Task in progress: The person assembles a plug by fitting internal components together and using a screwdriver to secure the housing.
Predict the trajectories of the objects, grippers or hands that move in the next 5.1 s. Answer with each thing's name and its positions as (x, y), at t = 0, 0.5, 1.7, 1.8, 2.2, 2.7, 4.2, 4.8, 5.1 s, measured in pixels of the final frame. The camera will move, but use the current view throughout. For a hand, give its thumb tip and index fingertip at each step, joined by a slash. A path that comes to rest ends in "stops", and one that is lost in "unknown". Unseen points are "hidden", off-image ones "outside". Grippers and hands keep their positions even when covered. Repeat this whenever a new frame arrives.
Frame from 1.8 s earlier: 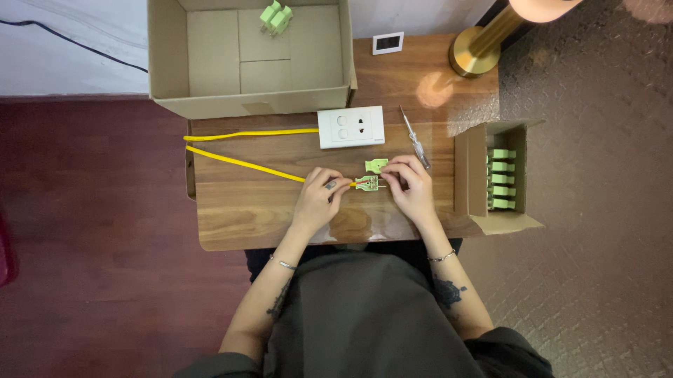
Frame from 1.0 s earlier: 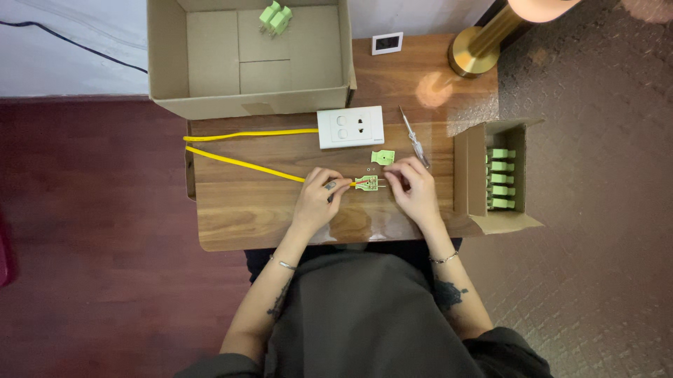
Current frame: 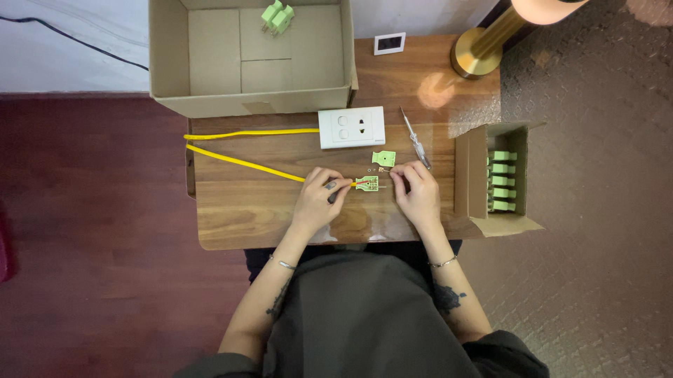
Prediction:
metal plug prong: (382, 187) (382, 186) (381, 174) (379, 173) hidden hidden (383, 173) (384, 177) (381, 185)
left hand: (347, 186)/(350, 184) (347, 186)/(350, 185) (347, 187)/(350, 184) (347, 187)/(350, 184) (339, 188)/(347, 185) (339, 172)/(338, 174) (369, 192)/(367, 174) stops
right hand: (393, 174)/(393, 174) (383, 186)/(383, 182) (383, 182)/(384, 176) (379, 188)/(380, 178) (376, 190)/(377, 176) (375, 190)/(377, 177) (389, 178)/(390, 176) (388, 179)/(389, 178) (383, 186)/(383, 185)

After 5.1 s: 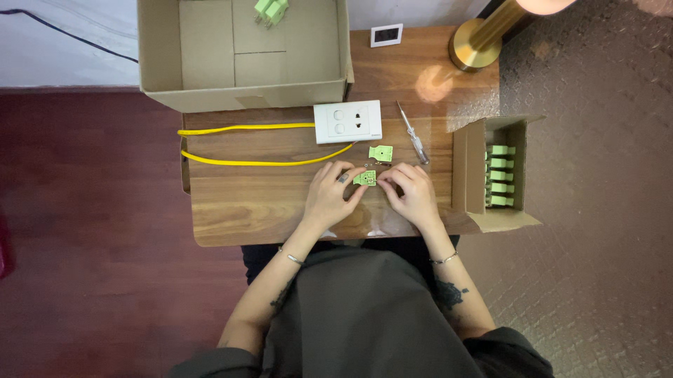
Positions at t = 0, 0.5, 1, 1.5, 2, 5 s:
green plug cover half: (381, 153) (381, 153) (381, 153) (381, 153) (381, 153) (365, 178)
left hand: (365, 187)/(364, 171) (365, 187)/(364, 171) (364, 187)/(364, 171) (364, 188)/(363, 173) (364, 187)/(365, 172) outside
right hand: (380, 182)/(380, 180) (380, 182)/(380, 181) (384, 173)/(380, 170) (390, 170)/(390, 169) (381, 175)/(382, 175) (370, 186)/(368, 170)

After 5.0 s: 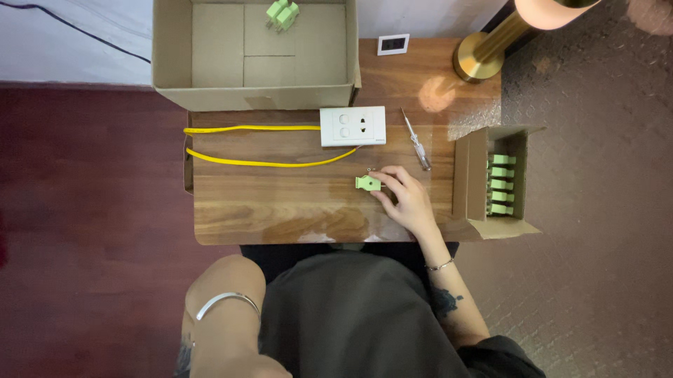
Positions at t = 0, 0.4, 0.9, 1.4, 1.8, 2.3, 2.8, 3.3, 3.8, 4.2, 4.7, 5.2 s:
left hand: outside (350, 307)/(345, 292) (359, 189)/(359, 179) (365, 190)/(365, 180) (361, 190)/(360, 189) (352, 180)/(363, 179) (349, 178)/(351, 178) (353, 177)/(349, 175) (365, 188)/(362, 185) stops

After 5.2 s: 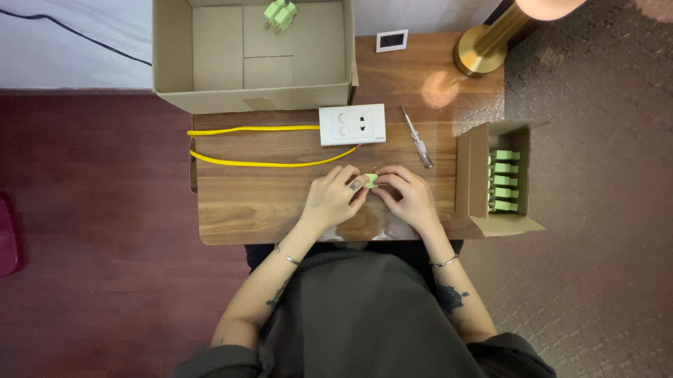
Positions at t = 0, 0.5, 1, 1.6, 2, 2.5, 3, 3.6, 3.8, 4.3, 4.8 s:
green plug base half: (370, 181) (371, 184) (364, 169) (364, 162) (362, 165) (361, 166) (366, 165) (365, 165) (364, 163) stops
green plug cover half: (370, 183) (371, 186) (365, 170) (365, 163) (364, 167) (363, 168) (368, 167) (366, 166) (365, 164) stops
clear-handled screwdriver: (416, 138) (416, 138) (416, 138) (416, 138) (416, 138) (416, 138) (416, 138) (416, 138) (415, 137) (409, 171) (389, 185)
small metal screw: (374, 167) (374, 167) hidden hidden hidden hidden (369, 169) (367, 167) (366, 167) stops
left hand: (364, 191)/(362, 184) (358, 189)/(365, 185) (360, 181)/(360, 168) (362, 173)/(360, 164) (364, 175)/(363, 165) (364, 177)/(363, 167) (365, 176)/(363, 165) (363, 176)/(362, 167) stops
right hand: (375, 188)/(375, 184) (374, 192)/(375, 177) (388, 172)/(382, 166) (381, 168)/(376, 163) (372, 172)/(367, 163) (371, 172)/(369, 163) (378, 169)/(377, 160) (406, 155)/(411, 148) (416, 152)/(427, 148) (408, 179)/(411, 171) (394, 196)/(391, 188)

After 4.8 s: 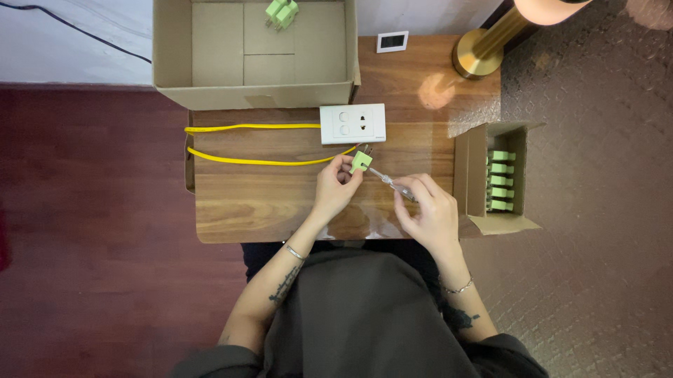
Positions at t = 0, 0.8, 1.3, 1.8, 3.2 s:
right hand: (396, 194)/(394, 186) (391, 187)/(398, 180) (388, 186)/(393, 168) (389, 183)/(392, 175) (387, 183)/(388, 171)

